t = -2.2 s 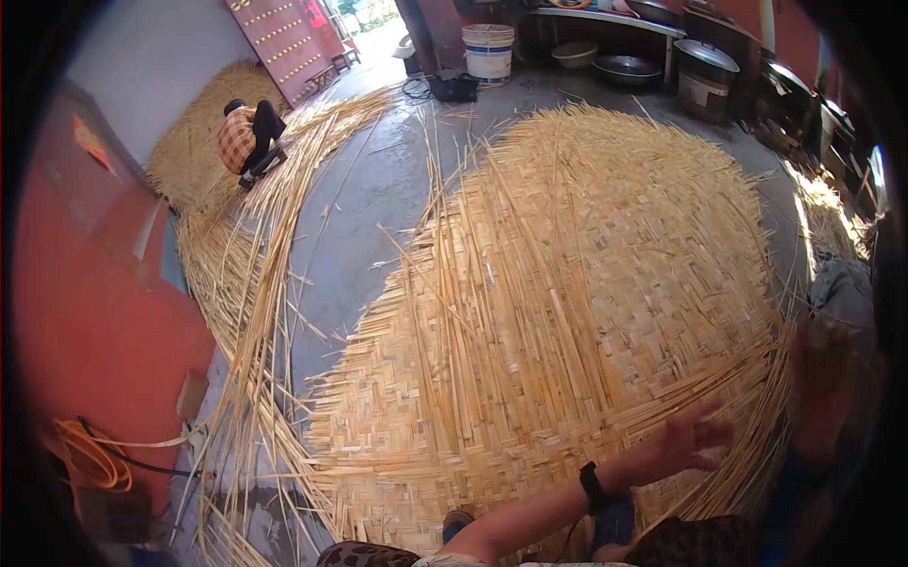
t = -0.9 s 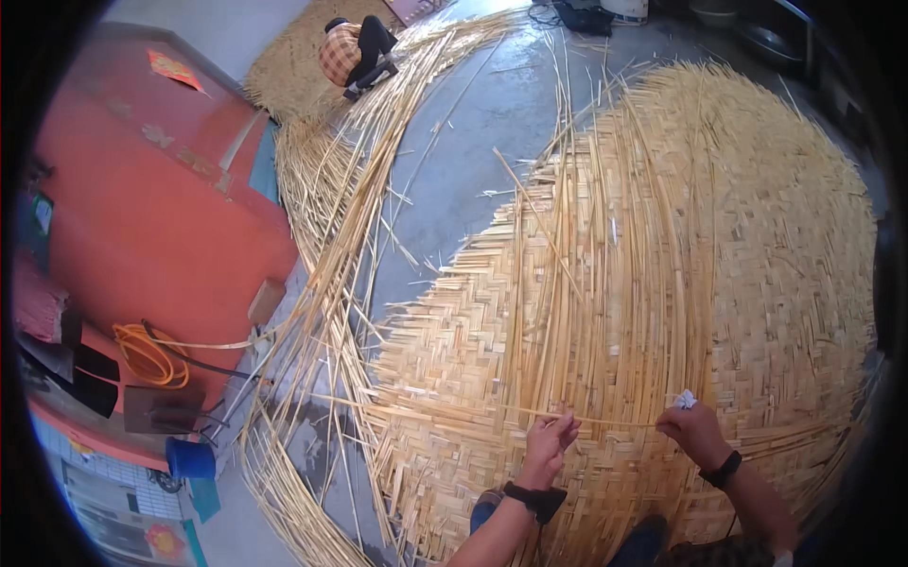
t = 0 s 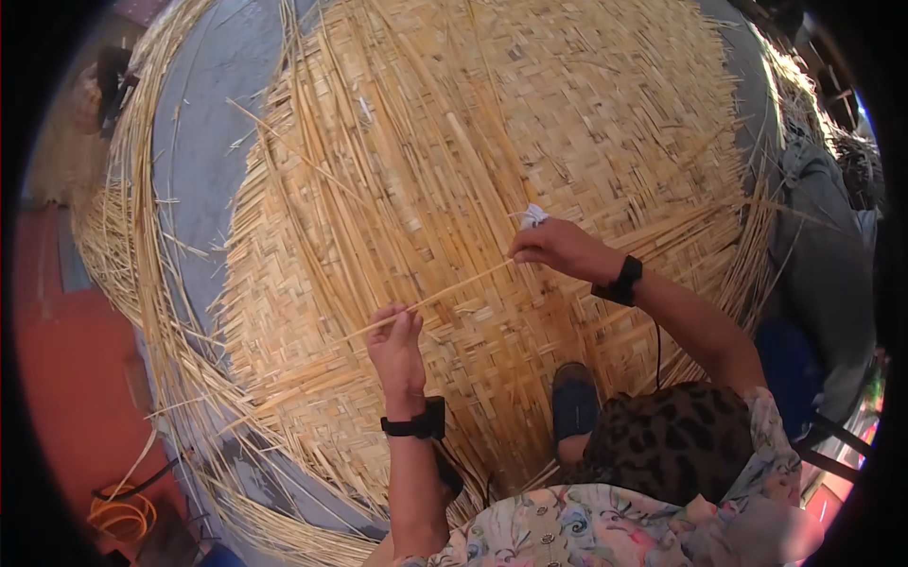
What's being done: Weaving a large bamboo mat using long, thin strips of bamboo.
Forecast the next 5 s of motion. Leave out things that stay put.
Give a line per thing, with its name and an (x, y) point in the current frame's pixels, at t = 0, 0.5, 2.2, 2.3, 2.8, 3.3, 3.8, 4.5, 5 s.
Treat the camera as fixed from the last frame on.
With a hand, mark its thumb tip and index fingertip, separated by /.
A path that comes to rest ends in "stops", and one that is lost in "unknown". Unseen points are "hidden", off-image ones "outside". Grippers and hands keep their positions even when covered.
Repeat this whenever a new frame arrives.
bunch of loose mat strip ends: hidden (433, 201) (468, 181) (469, 181) (478, 195) (470, 186) (468, 185) (465, 190) (443, 171)
left hand: (401, 315)/(391, 307) (395, 316)/(387, 311) (479, 220)/(484, 214) (477, 226)/(481, 217) (488, 232)/(488, 233) (501, 246)/(495, 228) (490, 242)/(494, 235) (492, 236)/(492, 227) (454, 219)/(486, 227)
right hand: (521, 261)/(522, 254) (520, 262)/(523, 257) (629, 198)/(618, 195) (586, 214)/(578, 211) (553, 223)/(554, 231) (547, 256)/(547, 250) (541, 247)/(545, 238) (549, 236)/(555, 234) (556, 213)/(552, 211)

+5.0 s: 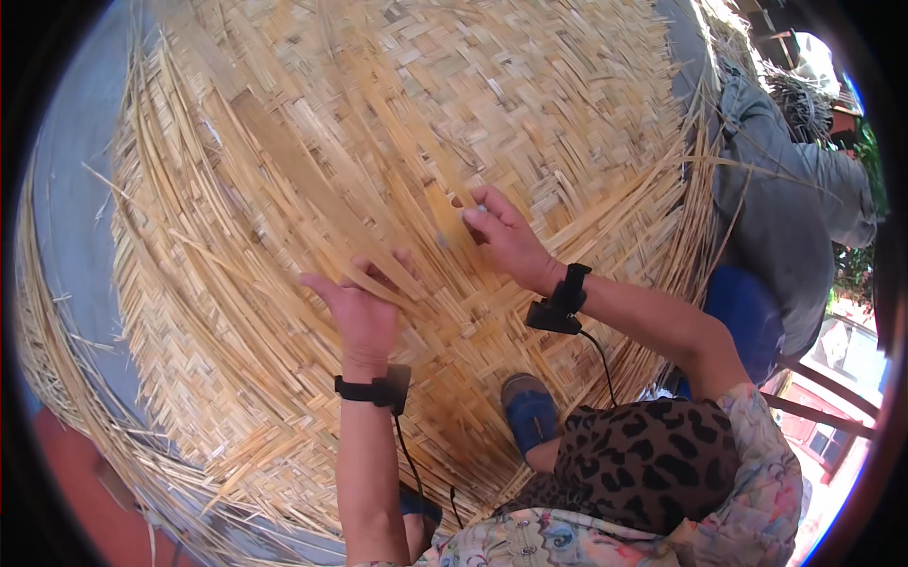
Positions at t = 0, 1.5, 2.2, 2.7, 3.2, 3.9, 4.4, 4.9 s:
bunch of loose mat strip ends: (319, 184) hidden (340, 207) hidden hidden hidden hidden hidden
left hand: (342, 255)/(383, 253) (345, 344)/(334, 336) (360, 335)/(351, 338) (314, 397)/(307, 381) (363, 313)/(362, 289) (351, 393)/(345, 377) outside (252, 374)/(253, 373)
right hand: (469, 215)/(463, 210) (484, 243)/(490, 244) (490, 260)/(489, 255) (428, 322)/(415, 312) (419, 332)/(417, 318) (417, 318)/(402, 305) (483, 354)/(468, 348) unknown

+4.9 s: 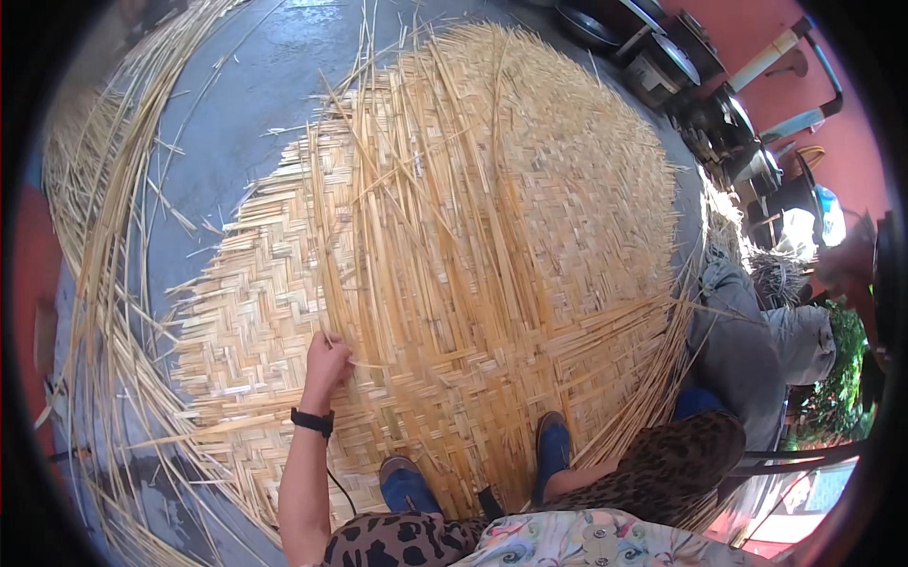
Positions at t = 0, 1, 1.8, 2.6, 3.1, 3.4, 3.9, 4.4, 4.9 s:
left hand: (345, 336)/(339, 339) (360, 355)/(363, 342) (421, 283)/(425, 286) (422, 352)/(427, 336) (338, 366)/(346, 352) (390, 332)/(389, 325) (416, 362)/(413, 353) (400, 366)/(398, 350) (246, 386)/(246, 367)
right hand: (830, 301)/(822, 284) (567, 196)/(596, 168) (482, 345)/(475, 343) (447, 347)/(442, 343) (420, 366)/(404, 359) (451, 352)/(446, 349) (450, 363)/(448, 354) (423, 356)/(409, 342) (387, 376)/(366, 357)

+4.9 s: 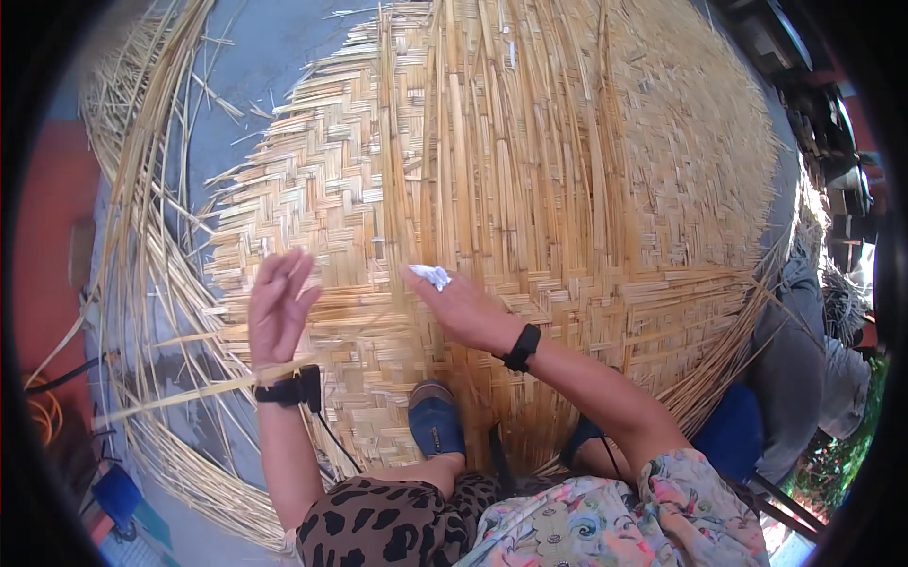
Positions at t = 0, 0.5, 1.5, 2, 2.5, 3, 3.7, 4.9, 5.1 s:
narrow flexible bamboo strip: hidden hidden hidden hidden hidden hidden (618, 506) (627, 449) (597, 424)
left hand: (272, 284)/(276, 263) (413, 252)/(416, 244) (394, 288)/(394, 286) (257, 329)/(246, 316) (316, 502)/(309, 499) (303, 203)/(309, 185) (705, 156)/(703, 147) (689, 371)/(693, 375) (648, 339)/(655, 352)
right hand: (441, 287)/(421, 261) (485, 264)/(481, 259) (444, 246)/(435, 232) (462, 318)/(446, 293) (635, 383)/(611, 354) (713, 458)/(717, 442) (610, 511)/(614, 518) (648, 485)/(653, 483) (595, 520)/(599, 528)

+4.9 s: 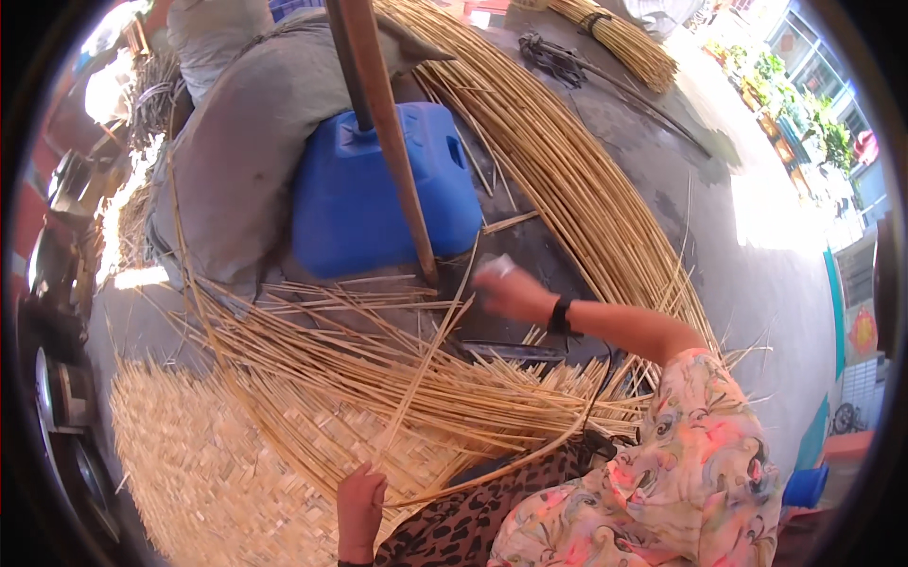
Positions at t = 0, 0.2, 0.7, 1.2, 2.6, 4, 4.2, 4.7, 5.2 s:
long flat bamboo strip: hidden (553, 230) (600, 231) (611, 335) outside outside outside stops
left hand: (387, 488)/(384, 482) (401, 512)/(402, 503) (395, 513)/(391, 506) (401, 518)/(398, 509) outside outside outside outside outside
right hand: (497, 311)/(488, 292) (563, 252)/(567, 231) (618, 275)/(622, 277) (643, 371)/(632, 361) outside outside outside stops

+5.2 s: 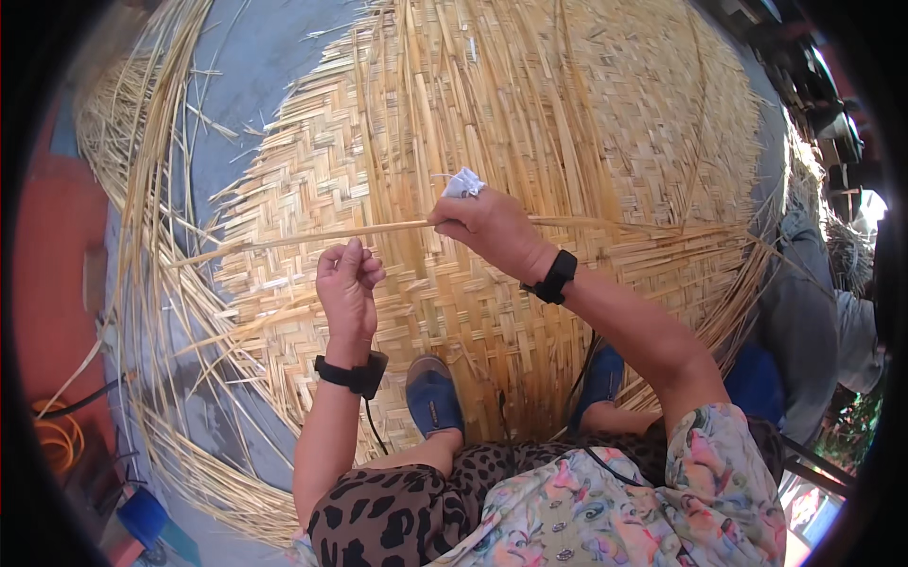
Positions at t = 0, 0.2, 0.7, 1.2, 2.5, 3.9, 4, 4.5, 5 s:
long flat bamboo strip: (411, 225) (413, 243) (406, 238) (402, 237) hidden (474, 243) (476, 243) (471, 245) hidden
left hand: (358, 243)/(352, 239) (373, 245)/(366, 235) (364, 241)/(351, 231) (367, 239)/(358, 224) (404, 182)/(401, 187) (381, 252)/(377, 250) (380, 253)/(378, 252) (351, 264)/(346, 251) (424, 228)/(445, 235)
right hand: (442, 226)/(444, 224) (437, 243)/(442, 237) (436, 239)/(441, 232) (430, 244)/(437, 234) (443, 171)/(433, 166) (527, 241)/(532, 237) (529, 242)/(535, 238) (522, 257)/(529, 241) (476, 176)/(482, 172)

